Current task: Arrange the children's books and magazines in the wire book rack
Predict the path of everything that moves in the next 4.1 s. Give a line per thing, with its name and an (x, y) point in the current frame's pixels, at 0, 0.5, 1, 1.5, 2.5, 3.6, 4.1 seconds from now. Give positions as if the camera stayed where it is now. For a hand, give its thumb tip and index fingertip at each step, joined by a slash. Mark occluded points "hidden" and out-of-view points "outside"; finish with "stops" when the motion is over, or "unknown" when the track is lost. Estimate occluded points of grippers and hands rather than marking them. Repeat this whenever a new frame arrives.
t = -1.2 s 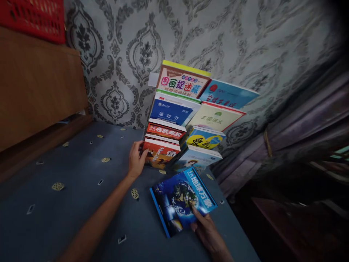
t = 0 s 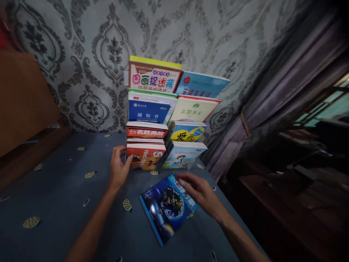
left hand: (132, 153)/(128, 149) (135, 151)/(131, 143) (150, 144)/(140, 151) (149, 142)/(143, 148) (142, 154)/(148, 146) stops
right hand: (179, 182)/(175, 183) (163, 162)/(158, 151) (163, 163)/(157, 153) (164, 162)/(157, 154) (160, 159)/(158, 154) (165, 144)/(162, 141) (162, 145)/(161, 144)

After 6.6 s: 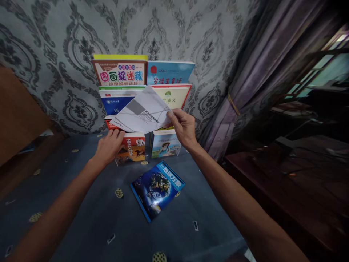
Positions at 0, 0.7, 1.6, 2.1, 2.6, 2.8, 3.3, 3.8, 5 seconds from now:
blue book with Earth cover: (157, 189) (157, 189) (157, 189) (155, 189) (157, 192) (160, 187) (159, 151) (149, 149) (168, 149)
thin white instruction booklet: (142, 114) (170, 118) (169, 130) (170, 129) (170, 129) (170, 129) hidden hidden hidden
orange-red illustrated storybook: (130, 148) (132, 147) (130, 149) (129, 151) (128, 151) (127, 153) (118, 159) (84, 177) (84, 177)
left hand: (122, 143)/(124, 135) (123, 143)/(123, 135) (123, 144)/(124, 135) (123, 145)/(124, 135) (121, 144)/(124, 136) (121, 144)/(123, 137) (120, 146)/(125, 137) (121, 151)/(132, 145) (115, 149)/(127, 147)
right hand: (166, 113)/(164, 119) (188, 107)/(188, 112) (184, 128)/(181, 129) (165, 181)/(172, 176) (166, 179)/(170, 176) (174, 170)/(173, 166) (187, 136)/(188, 132) (178, 142)/(179, 138) (190, 148)/(189, 143)

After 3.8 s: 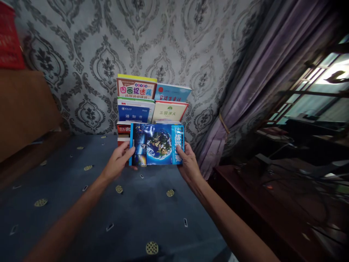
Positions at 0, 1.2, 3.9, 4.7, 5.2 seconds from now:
blue book with Earth cover: (157, 144) (171, 144) hidden (142, 130) (142, 129)
orange-red illustrated storybook: (124, 146) (124, 146) (145, 147) (144, 148) (142, 148)
left hand: (134, 145)/(140, 144) (129, 144)/(136, 145) (133, 142)/(123, 130) (132, 141)/(126, 134) (130, 142)/(124, 136)
right hand: (176, 145)/(177, 143) (185, 149)/(185, 146) unknown

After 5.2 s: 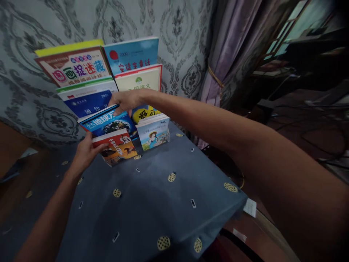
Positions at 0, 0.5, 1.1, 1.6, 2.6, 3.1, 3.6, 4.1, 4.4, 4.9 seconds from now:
blue book with Earth cover: (109, 124) (108, 91) (137, 162) (144, 168) (180, 180) stops
left hand: (107, 142)/(99, 137) (106, 143)/(104, 137) (108, 142)/(106, 136) (107, 143)/(105, 135) (103, 145)/(95, 136) (104, 146)/(95, 139) (106, 152)/(92, 146) (144, 151)/(135, 139) (146, 143)/(136, 130) (144, 143)/(139, 131)
right hand: (116, 116)/(117, 117) (129, 81)/(134, 86) (145, 150)/(150, 154) (155, 158)/(157, 160) (128, 157)/(130, 141) (131, 154)/(130, 141) (173, 160)/(169, 151) (172, 121)/(171, 114) (166, 112)/(164, 116) (164, 111)/(164, 115)

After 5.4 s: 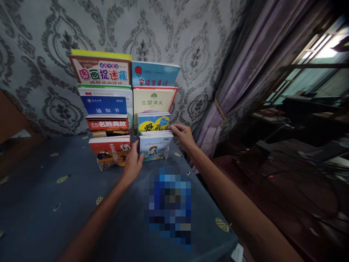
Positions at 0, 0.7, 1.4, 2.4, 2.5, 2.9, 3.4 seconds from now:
thin white instruction booklet: (156, 132) (154, 132) (148, 123) (134, 104) (129, 101) (129, 92) (133, 100)
orange-red illustrated storybook: (111, 152) (111, 152) (111, 152) (120, 155) (120, 155) (127, 153) (126, 153)
left hand: (142, 154)/(140, 140) (143, 154)/(140, 140) (128, 126)/(126, 114) (112, 147)/(115, 142) stops
right hand: (169, 126)/(168, 130) (162, 131)/(162, 134) (159, 113)/(161, 119) (153, 97)/(149, 97) (151, 96)/(148, 98) (150, 89)/(144, 89) (153, 99)/(149, 98)

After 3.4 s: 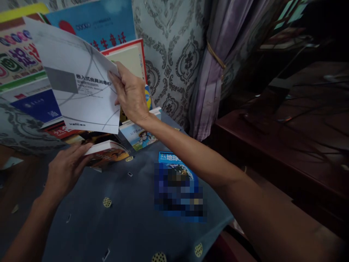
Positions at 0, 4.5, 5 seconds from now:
thin white instruction booklet: (82, 86) hidden (86, 110)
orange-red illustrated storybook: (106, 155) hidden (97, 155)

